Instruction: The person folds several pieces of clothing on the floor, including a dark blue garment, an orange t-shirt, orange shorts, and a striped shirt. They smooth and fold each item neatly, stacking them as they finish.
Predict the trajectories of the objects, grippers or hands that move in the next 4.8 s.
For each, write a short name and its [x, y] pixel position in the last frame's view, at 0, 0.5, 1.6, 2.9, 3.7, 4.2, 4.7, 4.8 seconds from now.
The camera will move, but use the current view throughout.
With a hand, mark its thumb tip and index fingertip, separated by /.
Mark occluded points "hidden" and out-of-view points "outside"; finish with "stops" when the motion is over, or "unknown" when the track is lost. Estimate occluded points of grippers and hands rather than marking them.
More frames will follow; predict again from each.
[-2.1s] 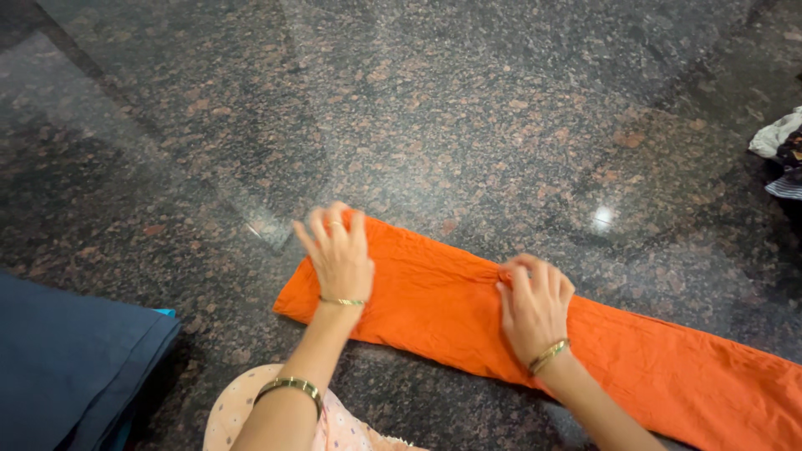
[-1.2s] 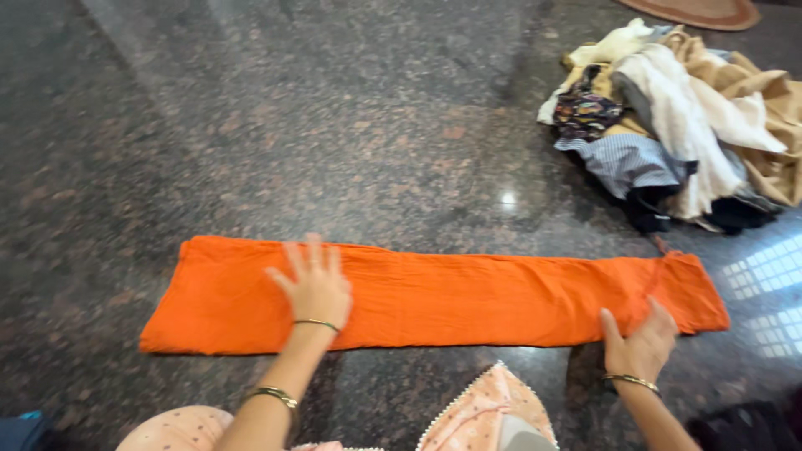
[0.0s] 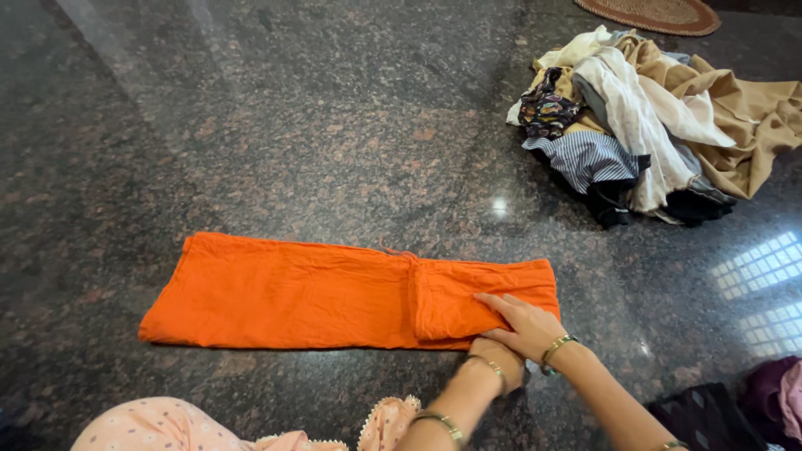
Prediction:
orange trousers: [357, 297] [354, 293] [383, 299] [432, 301] [415, 306] [416, 306] [433, 320] [463, 325]
left hand: [514, 364]/[525, 349] [420, 298]/[413, 271] [336, 301]/[323, 270] [524, 307]/[489, 299] [474, 301]/[448, 263] [479, 286]/[450, 263] [482, 309]/[469, 289] [468, 309]/[457, 289]
right hand: [491, 330]/[478, 292] [529, 298]/[526, 303] [432, 320]/[443, 279] [551, 338]/[536, 348] [560, 334]/[567, 325] [603, 349]/[598, 346] [537, 300]/[553, 292] [533, 301]/[549, 291]

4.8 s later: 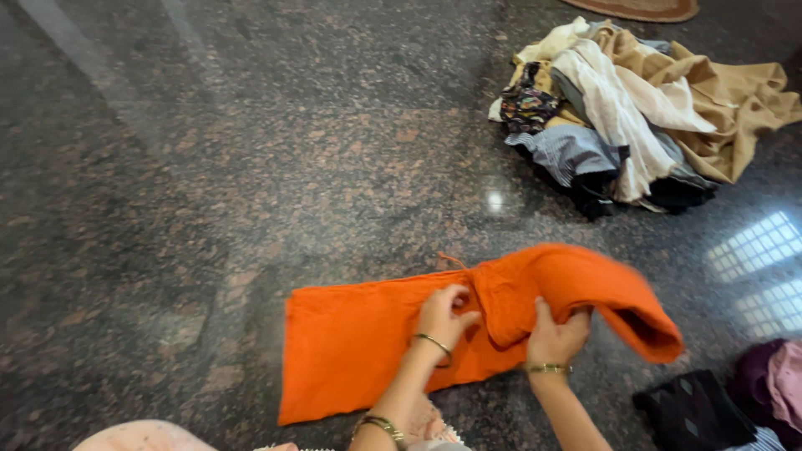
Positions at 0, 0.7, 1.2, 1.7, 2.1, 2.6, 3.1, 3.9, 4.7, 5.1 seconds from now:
orange trousers: [466, 330] [363, 330] [372, 309] [366, 312] [71, 361] hidden hidden hidden hidden hidden
left hand: [471, 312]/[459, 293] [324, 315]/[304, 301] [386, 321]/[361, 282] [372, 316]/[343, 283] [268, 358]/[211, 280] outside outside outside [244, 354]/[219, 310] [390, 329]/[384, 278]
right hand: [536, 302]/[552, 292] [422, 341]/[397, 303] [432, 292]/[450, 252] [441, 295]/[436, 286] [276, 219]/[265, 231] outside/[15, 329] outside outside [306, 317]/[289, 294] [518, 289]/[528, 278]

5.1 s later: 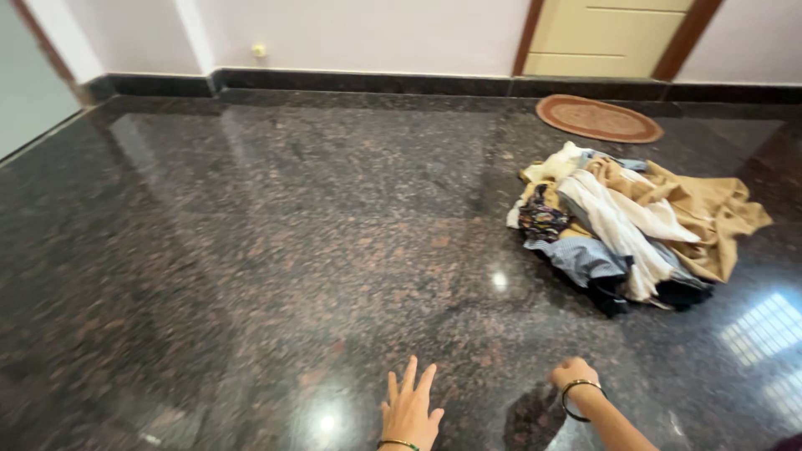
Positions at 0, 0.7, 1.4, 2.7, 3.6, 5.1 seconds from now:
blue striped shirt: [579, 258] [568, 262] [674, 221] [494, 288] [420, 254] [653, 206]
left hand: [439, 415]/[431, 365] [423, 391]/[441, 366] [477, 361]/[459, 341] [348, 176]/[352, 158] [278, 122]/[295, 159] [528, 53]/[543, 46]
right hand: [549, 374]/[556, 363] [567, 311]/[574, 309] [723, 138]/[708, 144] [478, 141]/[453, 162] [398, 45]/[374, 72] [621, 14]/outside

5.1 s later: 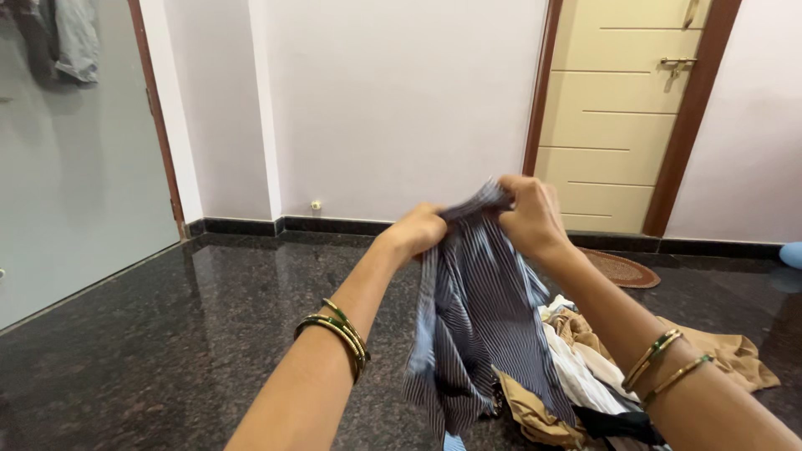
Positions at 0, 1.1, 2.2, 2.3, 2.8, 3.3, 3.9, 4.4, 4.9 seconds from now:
blue striped shirt: [482, 307] [519, 329] [420, 297] [416, 298] [414, 293] [410, 321] [423, 321] [455, 282] [432, 305]
left hand: [445, 226]/[460, 221] [512, 253]/[517, 256] [356, 183]/[384, 196] [345, 183]/[367, 197] [330, 205]/[332, 224] [364, 202]/[368, 223] [429, 248]/[425, 234] [404, 235]/[413, 225] [483, 180]/[493, 185]
right hand: [489, 211]/[484, 201] [518, 169]/[491, 173] [503, 219]/[500, 190] [499, 242]/[507, 181] [513, 191]/[516, 199] [510, 237]/[509, 167] [477, 193]/[477, 200] [491, 183]/[484, 184] [433, 243]/[423, 230]

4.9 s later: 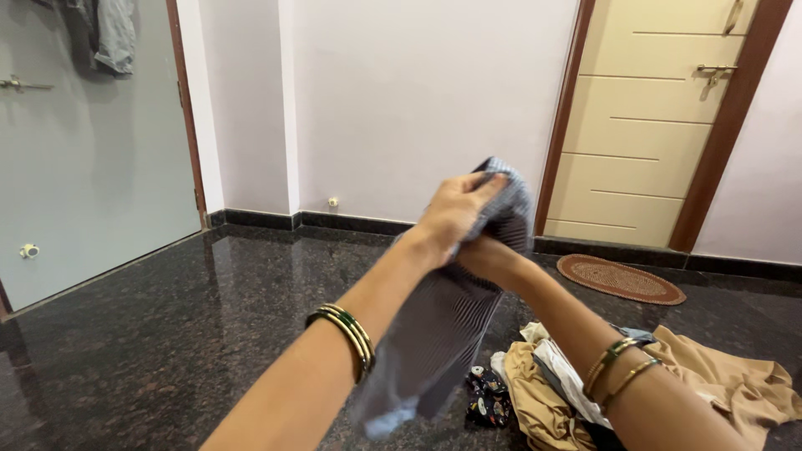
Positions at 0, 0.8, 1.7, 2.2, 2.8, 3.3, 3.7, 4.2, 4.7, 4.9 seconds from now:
blue striped shirt: [445, 307] [542, 332] [458, 309] [424, 289] [442, 306] [466, 319] [462, 308] [406, 385] [389, 446] outside
left hand: [504, 184]/[514, 190] [562, 258]/[571, 221] [394, 210]/[400, 220] [355, 184]/[370, 197] [463, 190]/[471, 195] [438, 261]/[433, 247] [405, 222]/[401, 211] [362, 443]/[362, 438] outside outside
right hand: [450, 246]/[440, 232] [519, 180]/[493, 169] [481, 192]/[471, 205] [549, 173]/[534, 191] [461, 239]/[466, 200] [491, 186]/[484, 195] [540, 198]/[536, 192] [484, 449]/[472, 442] outside outside

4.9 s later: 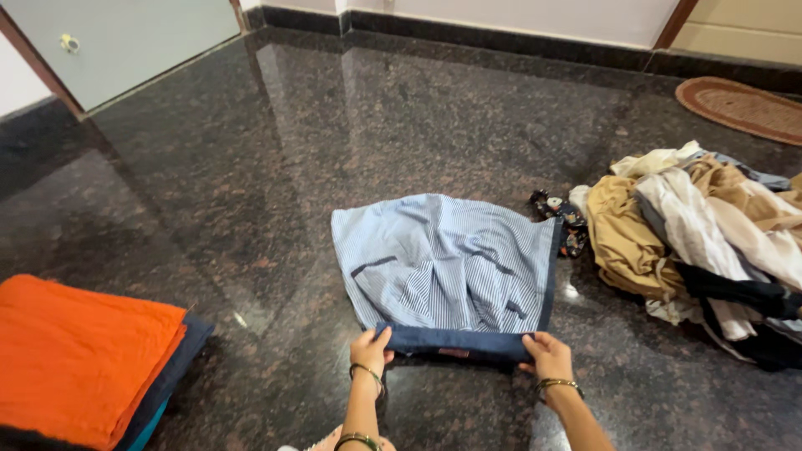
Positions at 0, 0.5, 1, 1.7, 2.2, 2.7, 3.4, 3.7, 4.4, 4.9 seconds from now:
blue striped shirt: [445, 273] [442, 267] [479, 239] [485, 295] [503, 318] [482, 297] [454, 301] [445, 298] [435, 296] [429, 311]
left hand: [390, 327]/[388, 337] [384, 336]/[395, 324] [392, 214]/[390, 211] [446, 242]/[431, 230] [434, 247]/[430, 241] [502, 280]/[503, 267] [511, 264]/[509, 247] [509, 253]/[510, 252] [494, 259]/[506, 247] [521, 270]/[513, 261]
right hand: [524, 335]/[522, 333] [512, 350]/[511, 331] [581, 251]/[576, 243] [600, 279]/[603, 278] [604, 278]/[604, 273] [517, 288]/[524, 284] [521, 276]/[528, 273] [525, 282]/[525, 275] [526, 283]/[532, 270] [524, 279]/[527, 267]

